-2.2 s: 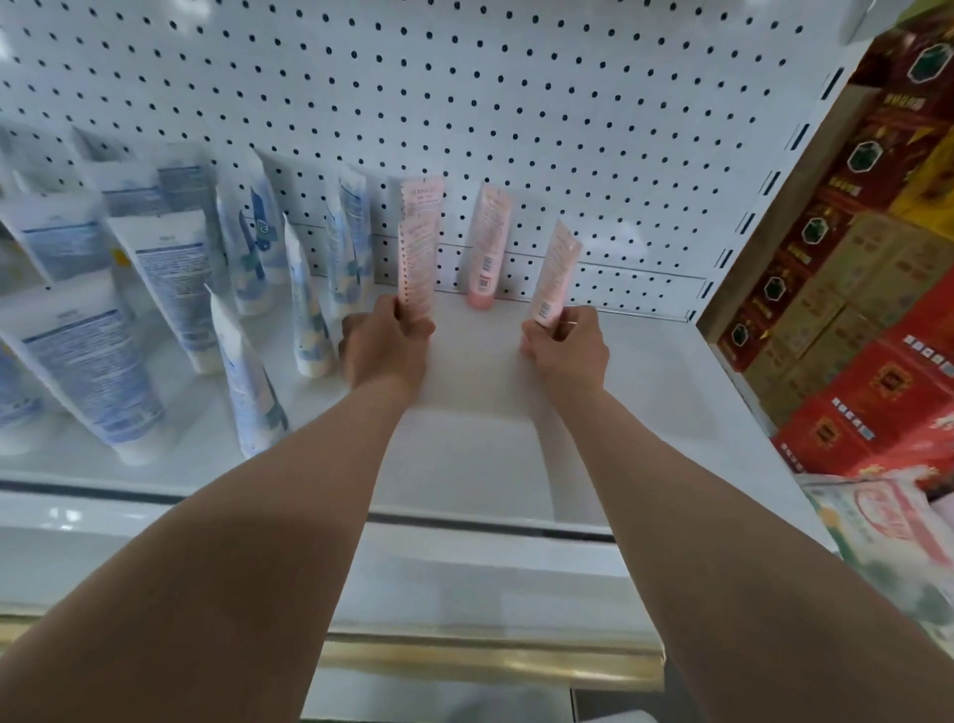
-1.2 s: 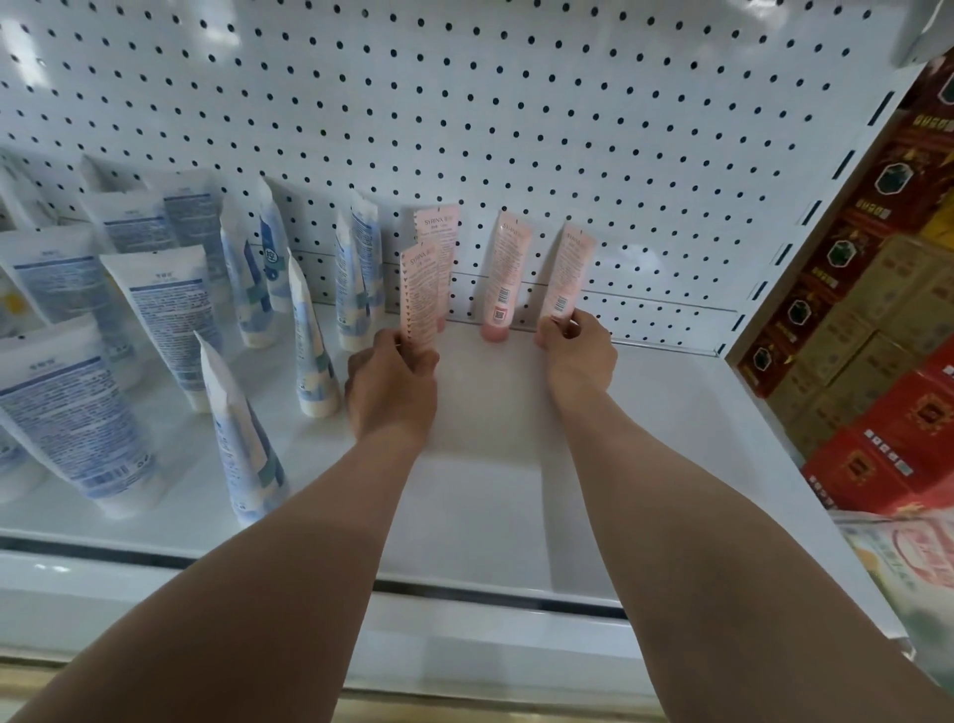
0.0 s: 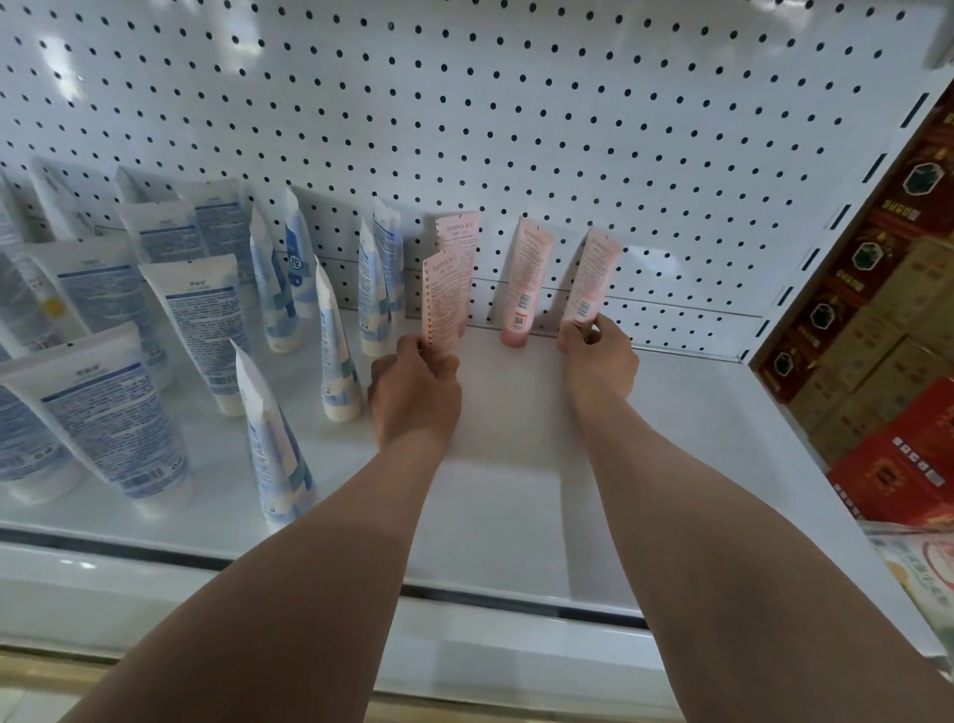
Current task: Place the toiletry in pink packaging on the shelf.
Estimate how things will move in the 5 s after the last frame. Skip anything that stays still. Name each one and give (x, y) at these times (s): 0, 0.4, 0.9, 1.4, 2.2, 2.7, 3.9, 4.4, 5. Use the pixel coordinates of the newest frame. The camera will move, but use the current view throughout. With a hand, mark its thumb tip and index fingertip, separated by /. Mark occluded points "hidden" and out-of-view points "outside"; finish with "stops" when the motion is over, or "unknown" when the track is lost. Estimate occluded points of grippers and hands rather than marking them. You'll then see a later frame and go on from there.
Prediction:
left hand: (444, 353)/(426, 351) (443, 353)/(425, 350) (444, 353)/(426, 350) (454, 360)/(421, 347) (567, 536)/(495, 505) outside outside outside outside
right hand: (573, 327)/(575, 328) (574, 326)/(577, 327) (575, 326)/(580, 324) (569, 314)/(624, 321) (758, 535)/(754, 526) outside outside outside outside

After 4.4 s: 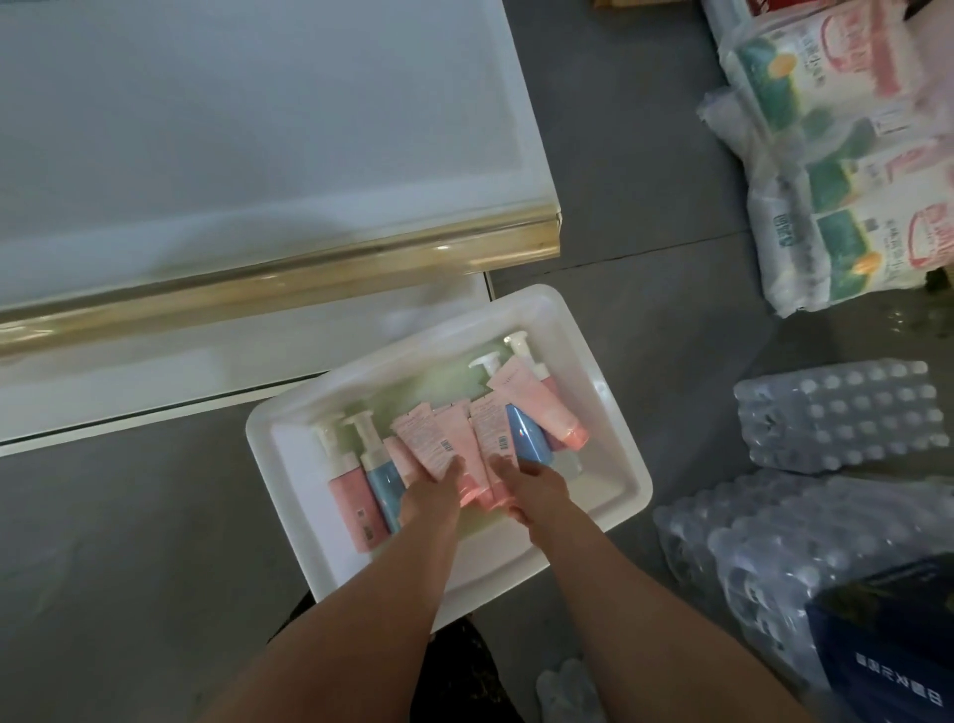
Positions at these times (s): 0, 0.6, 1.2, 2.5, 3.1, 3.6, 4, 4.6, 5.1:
pink squeeze tube: (429, 444) (416, 407) hidden hidden hidden hidden hidden hidden hidden
pink squeeze tube: (495, 440) (537, 417) hidden hidden hidden hidden hidden hidden hidden
left hand: (457, 451)/(448, 485) (446, 434)/(444, 446) (367, 293)/(292, 245) unknown
right hand: (492, 461)/(495, 471) (524, 430)/(511, 443) (531, 278)/(529, 246) unknown

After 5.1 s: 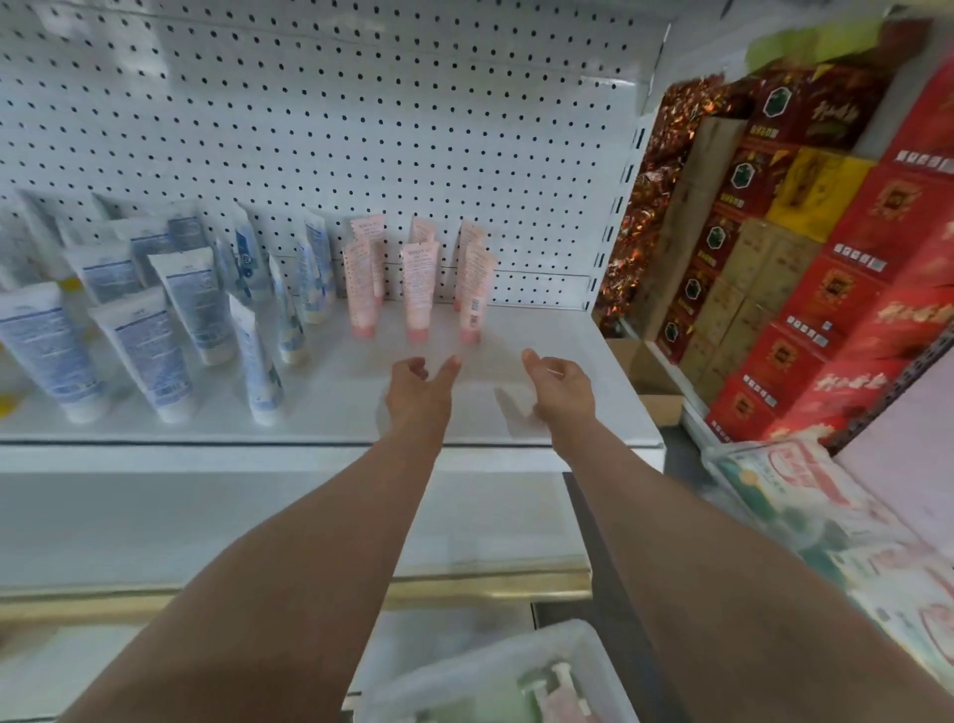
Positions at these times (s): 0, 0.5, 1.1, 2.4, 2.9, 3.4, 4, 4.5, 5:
pink squeeze tube: hidden outside outside outside outside outside (498, 599) (484, 482) (434, 369)
pink squeeze tube: outside outside outside outside outside outside (568, 604) (587, 487) (523, 379)
left hand: (455, 352)/(424, 360) (513, 572)/(498, 593) outside outside outside outside (526, 615)/(498, 611) (516, 511)/(509, 520) (446, 423)/(426, 391)
right hand: (524, 346)/(542, 361) (562, 533)/(560, 548) outside outside outside outside (552, 648)/(556, 629) (562, 532)/(567, 509) (503, 422)/(508, 410)

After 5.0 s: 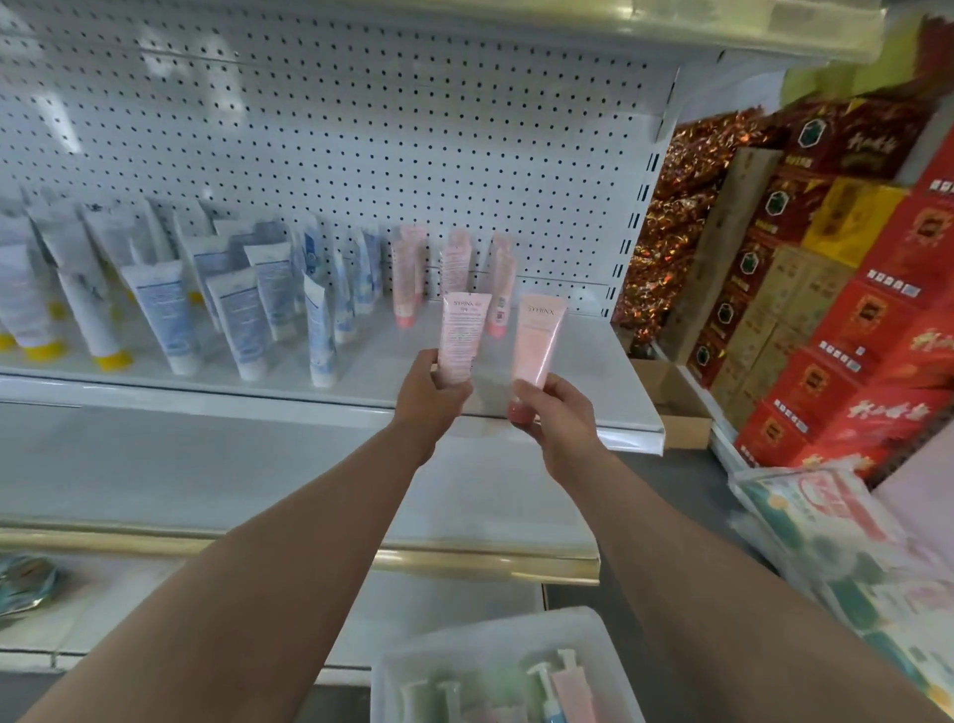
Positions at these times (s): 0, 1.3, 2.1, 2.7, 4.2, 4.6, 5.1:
pink squeeze tube: (461, 341) (396, 301) stops
pink squeeze tube: (534, 352) (453, 305) stops
left hand: (468, 388)/(453, 361) (405, 331)/(387, 321) (405, 331)/(388, 324) (453, 350)/(428, 354) outside outside outside
right hand: (516, 390)/(522, 383) (438, 334)/(454, 328) (439, 336)/(458, 329) (492, 352)/(505, 358) outside outside outside

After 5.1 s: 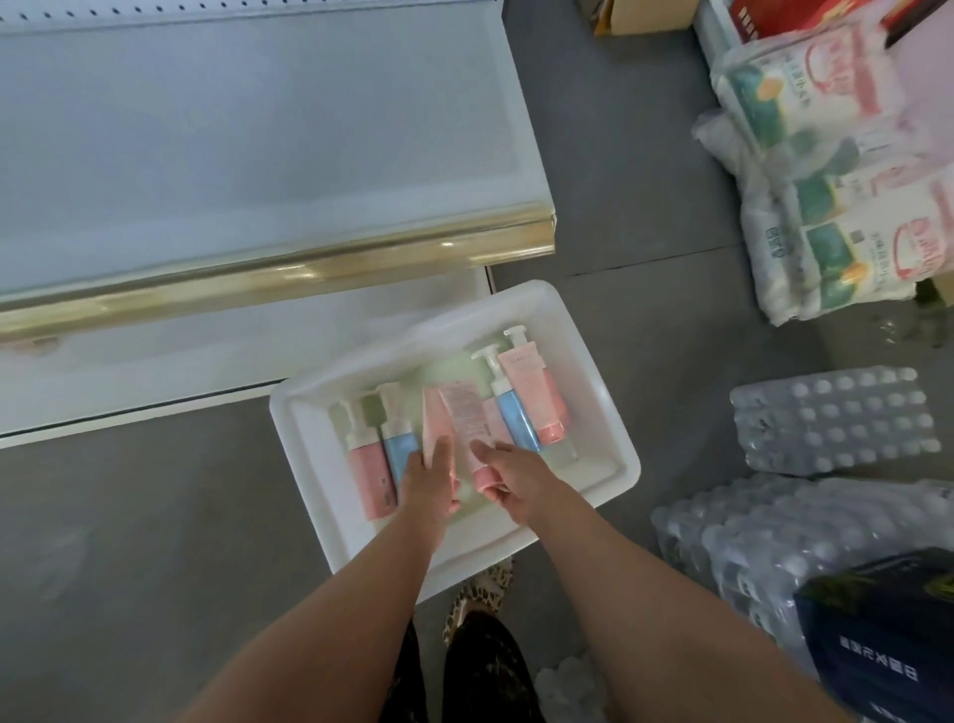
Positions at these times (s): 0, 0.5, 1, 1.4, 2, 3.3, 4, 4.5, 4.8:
pink squeeze tube: (437, 432) (428, 351) (268, 139) hidden hidden outside outside outside outside
pink squeeze tube: (471, 432) (524, 352) (581, 172) hidden hidden outside outside outside outside
left hand: (442, 438)/(441, 453) (420, 373)/(426, 368) (429, 193)/(382, 228) unknown
right hand: (470, 450)/(469, 455) (493, 393)/(499, 373) (513, 298)/(522, 248) outside unknown

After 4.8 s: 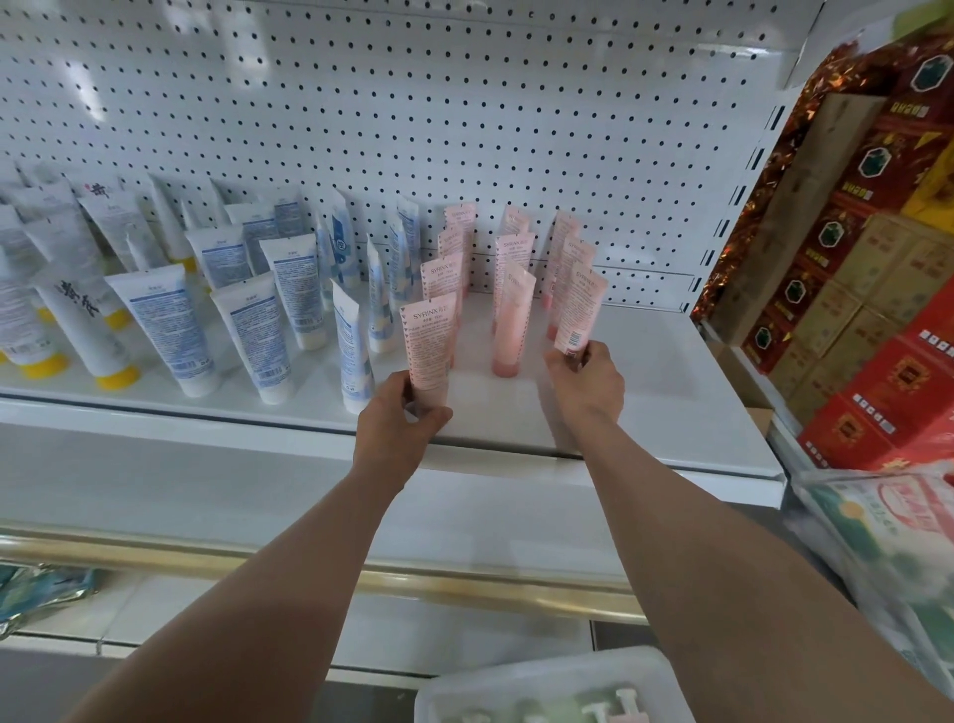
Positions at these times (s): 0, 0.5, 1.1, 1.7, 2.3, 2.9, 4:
pink squeeze tube: outside outside outside outside outside outside (635, 630)
pink squeeze tube: outside outside outside outside outside outside (666, 583)
left hand: (444, 411)/(425, 388) (472, 416)/(393, 382) (625, 627)/(600, 615) outside outside outside (620, 618)/(626, 632)
right hand: (557, 352)/(575, 350) (588, 381)/(596, 389) (659, 602)/(660, 610) outside outside outside (711, 681)/(684, 658)

